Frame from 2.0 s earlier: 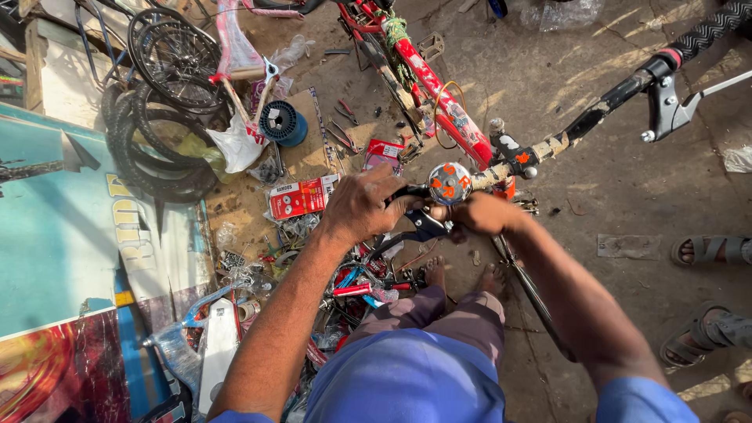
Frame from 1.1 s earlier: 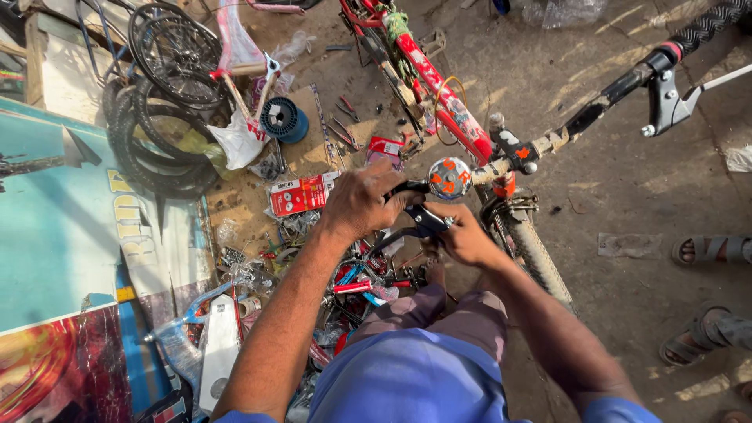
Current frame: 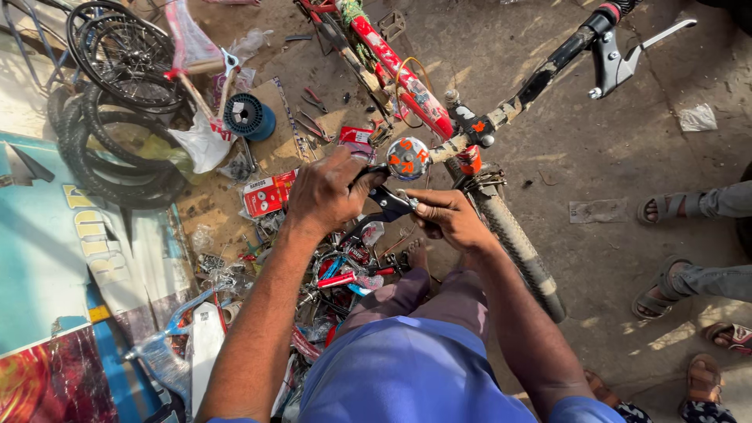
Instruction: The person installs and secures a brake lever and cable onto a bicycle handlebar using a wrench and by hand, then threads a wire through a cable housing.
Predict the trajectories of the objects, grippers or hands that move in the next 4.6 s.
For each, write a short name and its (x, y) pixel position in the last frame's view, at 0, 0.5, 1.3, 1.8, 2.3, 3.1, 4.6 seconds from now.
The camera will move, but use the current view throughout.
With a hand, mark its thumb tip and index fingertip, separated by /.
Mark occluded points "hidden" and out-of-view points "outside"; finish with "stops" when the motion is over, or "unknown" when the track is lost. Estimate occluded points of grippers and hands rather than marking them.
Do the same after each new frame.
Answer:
red bicycle: (428, 106) (428, 110) (423, 114) (413, 122) (417, 116) (420, 111) (433, 109)
black brake lever: (392, 206) (390, 207) (393, 217) (390, 213) (409, 195) (412, 202) (414, 205)
left hand: (382, 176)/(363, 166) (378, 178)/(364, 170) (381, 192)/(369, 181) (381, 193)/(362, 173) (372, 219)/(368, 167) (407, 208)/(379, 170) (407, 206)/(388, 173)
right hand: (419, 201)/(407, 188) (390, 210)/(380, 194) (400, 216)/(395, 217) (398, 200)/(393, 206) (425, 204)/(421, 200) (409, 187)/(400, 187) (415, 184)/(404, 191)

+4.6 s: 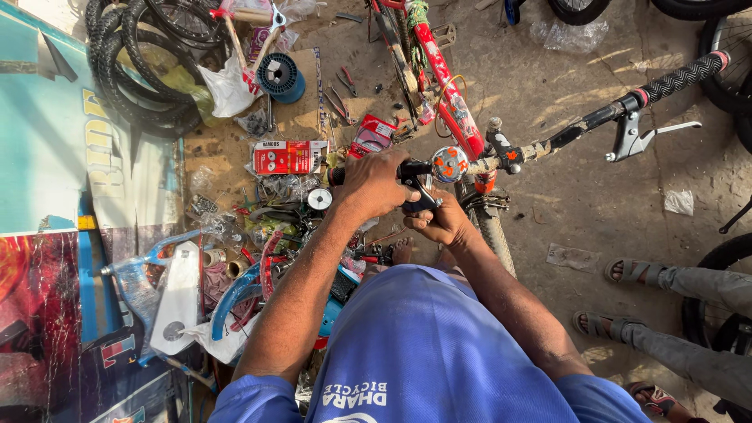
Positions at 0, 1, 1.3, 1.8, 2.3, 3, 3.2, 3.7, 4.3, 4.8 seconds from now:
red bicycle: (462, 120) (463, 117) (467, 120) (482, 115) (483, 111) (476, 117) (476, 110) stops
left hand: (417, 197)/(407, 164) (414, 206)/(422, 168) (419, 206)/(423, 170) (427, 198)/(431, 158) (434, 198)/(432, 158) (429, 194)/(427, 159) (429, 194)/(427, 157) (423, 188)/(428, 154) (431, 195)/(427, 156) (429, 194)/(424, 155)
right hand: (424, 181)/(413, 184) (415, 224)/(407, 225) (434, 217)/(426, 211) (453, 209)/(447, 198) (428, 219)/(420, 216) (430, 182)/(423, 185) (432, 179)/(422, 193) (427, 212)/(420, 219) (415, 209)/(409, 203) (438, 194)/(429, 190)

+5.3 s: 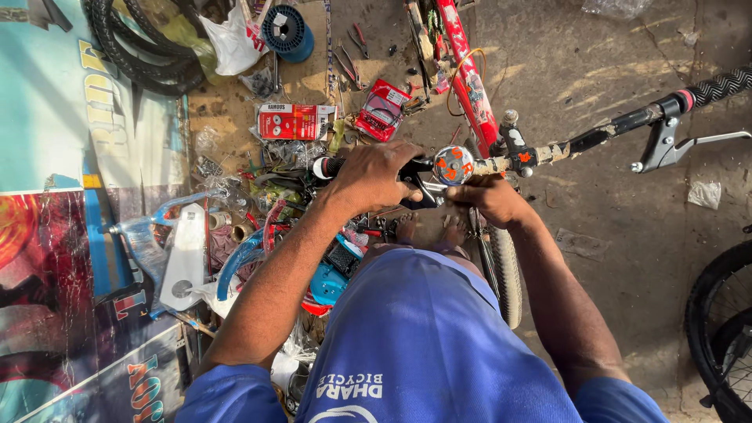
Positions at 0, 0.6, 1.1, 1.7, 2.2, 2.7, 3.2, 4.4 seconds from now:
red bicycle: (479, 110) (477, 109) (475, 104) (471, 97) (476, 98) (489, 101) (483, 96) (466, 81)
black brake lever: (423, 196) (419, 192) (417, 192) (422, 189) (431, 187) (438, 183) (438, 186) (423, 208)
small silver wrench: (436, 188) (450, 196) hidden hidden hidden hidden (443, 223) (480, 196)
left hand: (419, 199)/(419, 153) (394, 215)/(398, 153) (398, 201)/(393, 142) (421, 196)/(428, 156) (430, 198)/(427, 150) (435, 196)/(438, 124) (441, 196)/(447, 120) (386, 218)/(380, 172)
right hand: (451, 193)/(447, 198) (460, 182)/(454, 181) (426, 211)/(418, 213) (407, 207)/(398, 210) (466, 167)/(458, 157) (423, 135)/(402, 121) (439, 200)/(443, 233) (474, 209)/(466, 213)

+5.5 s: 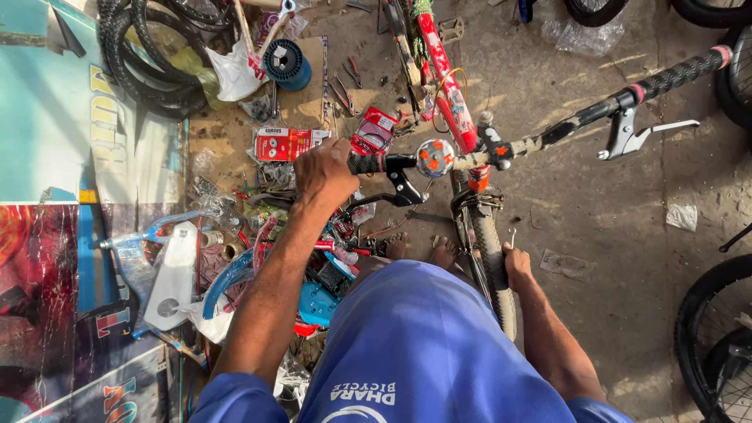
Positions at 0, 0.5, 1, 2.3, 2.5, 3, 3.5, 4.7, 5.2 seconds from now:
red bicycle: (458, 115) (469, 120) (435, 127) (528, 48) stops
small silver wrench: (512, 241) (576, 245) (450, 260) (397, 176) (387, 132) hidden hidden (368, 169) (388, 177)
red plastic cable packet: (374, 130) (374, 130) (374, 130) (374, 130) (374, 130) (340, 104) (345, 174) (453, 279) (427, 321)
black cable housing: hidden hidden hidden hidden hidden hidden hidden (341, 182) (417, 159)
left hand: (346, 167)/(345, 151) (380, 184)/(379, 173) (361, 231)/(345, 196) (422, 272)/(396, 273) (427, 265)/(404, 270) (426, 256)/(419, 271) (406, 247)/(396, 249) (537, 368)/(546, 360) (398, 212)/(371, 184)
right hand: (504, 231)/(497, 245) (564, 244)/(553, 247) (449, 267)/(444, 258) (398, 175)/(401, 172) (384, 139)/(386, 133) (357, 117)/(357, 111) (400, 175)/(398, 174) (369, 184)/(369, 179) (449, 148)/(436, 148)

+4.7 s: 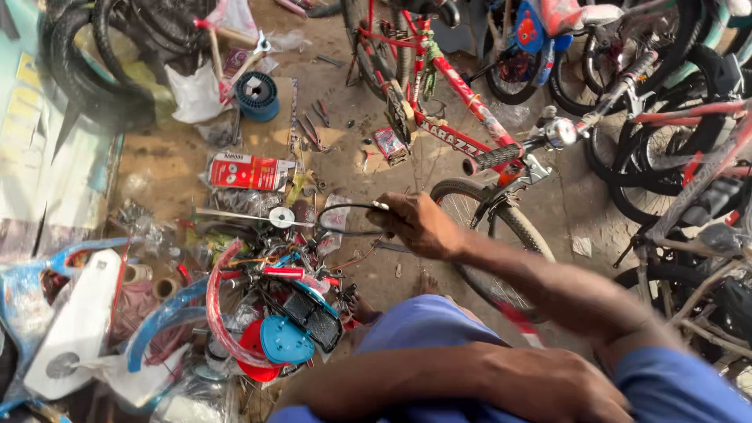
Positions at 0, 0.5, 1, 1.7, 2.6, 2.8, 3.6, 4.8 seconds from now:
small silver wrench: (383, 207) (409, 216) (437, 226) hidden (456, 229) (463, 225) (520, 212) (588, 311)
red plastic cable packet: (519, 323) (643, 346) (697, 356) (706, 299) (659, 323) (663, 317) (693, 245) (509, 352)
black cable housing: (350, 219) (448, 198) (393, 217) (468, 251) (427, 174) (438, 184) (480, 211) (397, 74)
thin silver brake wire: hidden (442, 110) (433, 201) (422, 319) (368, 77) hidden hidden (547, 203)
left hand: outside/(598, 422) (436, 250)/(411, 216) (382, 227)/(394, 224) (437, 264)/(436, 261) (444, 119)/(445, 103) (451, 130)/(461, 126) (486, 215)/(482, 213) (378, 79)/(399, 71)
right hand: (385, 223)/(380, 219) (485, 189)/(466, 190) (423, 237)/(412, 242) (497, 182)/(485, 182) (449, 232)/(443, 234) (458, 230)/(452, 225) (497, 208)/(493, 200) (639, 305)/(635, 305)

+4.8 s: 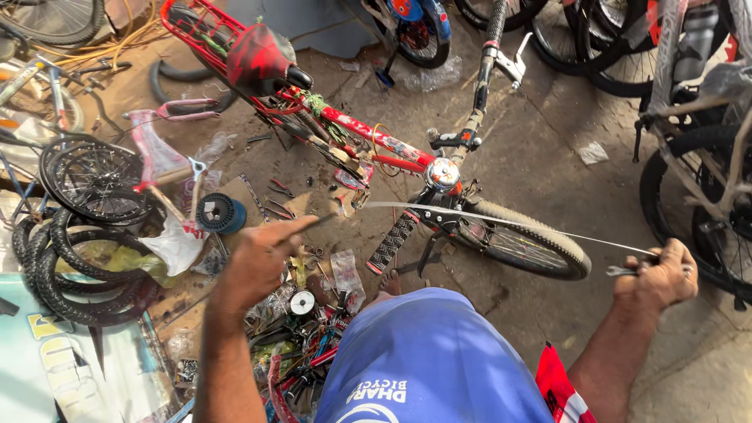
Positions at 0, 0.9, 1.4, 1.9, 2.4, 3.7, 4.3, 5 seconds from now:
red bicycle: (394, 147) (394, 147) (394, 147) (394, 147) (394, 147) (409, 198) (414, 199) (415, 201)
black brake lever: (442, 221) (442, 221) (442, 221) (442, 221) (442, 221) (464, 282) (470, 282) (471, 284)
small silver wrench: (625, 270) (610, 303) (565, 294) (518, 283) (468, 273) (463, 348) (457, 341) (462, 336)
red plastic cable packet: (562, 390) (521, 359) hidden hidden hidden outside outside outside
black cable housing: (315, 222) (380, 236) (415, 243) (361, 230) (389, 216) (420, 342) stops
thin silver brake wire: (517, 223) (571, 180) (435, 235) (426, 241) (422, 235) (474, 327) (462, 321) (470, 313)
left hand: (302, 239)/(315, 217) (242, 135)/(241, 126) (406, 253)/(417, 244) (343, 234)/(353, 230) (361, 207)/(373, 203) (437, 286)/(458, 308) (448, 294)/(452, 307) (450, 296)/(454, 309)
right hand: (670, 241)/(667, 243) (658, 293)/(660, 293) (466, 212)/(466, 208) (552, 245)/(549, 235) (451, 265)/(450, 250) (463, 360)/(463, 351) (451, 345)/(451, 339) (457, 342)/(457, 334)

